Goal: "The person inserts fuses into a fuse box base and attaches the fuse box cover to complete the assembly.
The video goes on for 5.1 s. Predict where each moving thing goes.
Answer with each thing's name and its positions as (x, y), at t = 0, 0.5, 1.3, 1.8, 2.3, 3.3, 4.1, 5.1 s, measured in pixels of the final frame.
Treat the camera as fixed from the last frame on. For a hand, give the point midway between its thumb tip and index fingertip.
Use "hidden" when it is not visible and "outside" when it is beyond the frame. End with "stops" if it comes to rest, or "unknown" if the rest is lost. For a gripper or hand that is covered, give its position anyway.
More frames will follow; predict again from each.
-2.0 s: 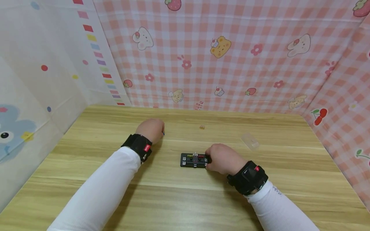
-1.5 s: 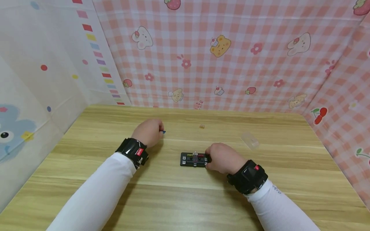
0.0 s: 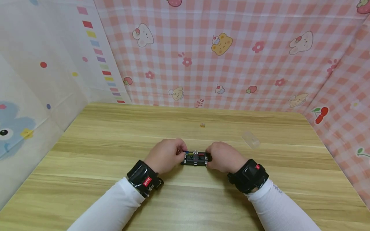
left hand: (185, 152) (188, 155) stops

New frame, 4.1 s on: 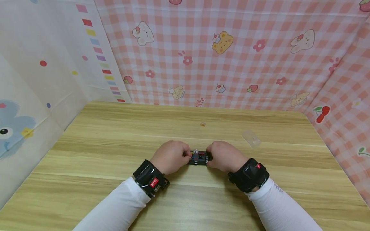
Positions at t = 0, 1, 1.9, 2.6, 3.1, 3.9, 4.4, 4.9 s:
right hand: (208, 161) (208, 161) (207, 161) (207, 161) (207, 161) (206, 161) (206, 161) (209, 148)

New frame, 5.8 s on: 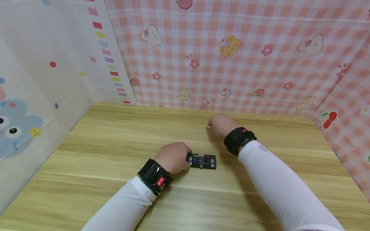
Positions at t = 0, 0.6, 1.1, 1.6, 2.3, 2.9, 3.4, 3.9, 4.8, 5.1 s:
orange blade fuse: (208, 127) hidden hidden hidden hidden hidden (209, 131) (209, 142) (207, 157) (206, 158)
right hand: (208, 126) (206, 127) (206, 128) (206, 127) (206, 127) (207, 127) (207, 127) (207, 140) (206, 155) (205, 157)

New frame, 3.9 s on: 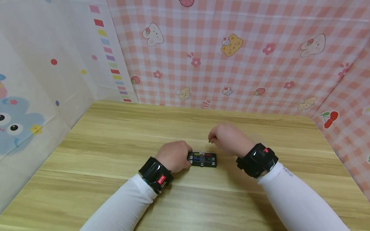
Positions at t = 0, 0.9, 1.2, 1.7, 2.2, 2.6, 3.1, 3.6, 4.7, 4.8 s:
orange blade fuse: (210, 141) (208, 156) (207, 157) (206, 159) (206, 158) hidden hidden hidden hidden hidden
right hand: (208, 139) (207, 154) (206, 156) stops

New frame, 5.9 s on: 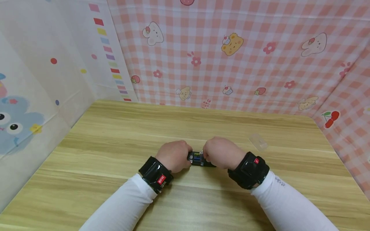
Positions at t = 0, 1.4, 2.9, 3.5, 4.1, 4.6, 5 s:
clear plastic fuse box cover: (258, 141) (258, 141) (258, 141) (258, 141) (255, 140) (253, 139) (246, 136)
right hand: (206, 157) (205, 157) (230, 133) (250, 133) (255, 144) (253, 139) (246, 135)

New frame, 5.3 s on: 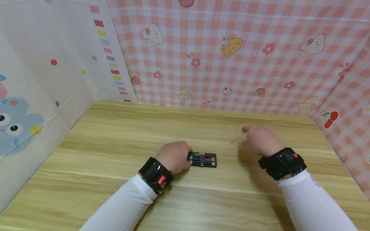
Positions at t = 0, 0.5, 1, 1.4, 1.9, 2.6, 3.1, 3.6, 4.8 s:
clear plastic fuse box cover: (239, 138) (228, 141) (219, 143) (211, 147) (202, 152) (200, 156) stops
right hand: (239, 136) (228, 138) (217, 141) (211, 145) (202, 150) (199, 152) (198, 154) (198, 155) (200, 158)

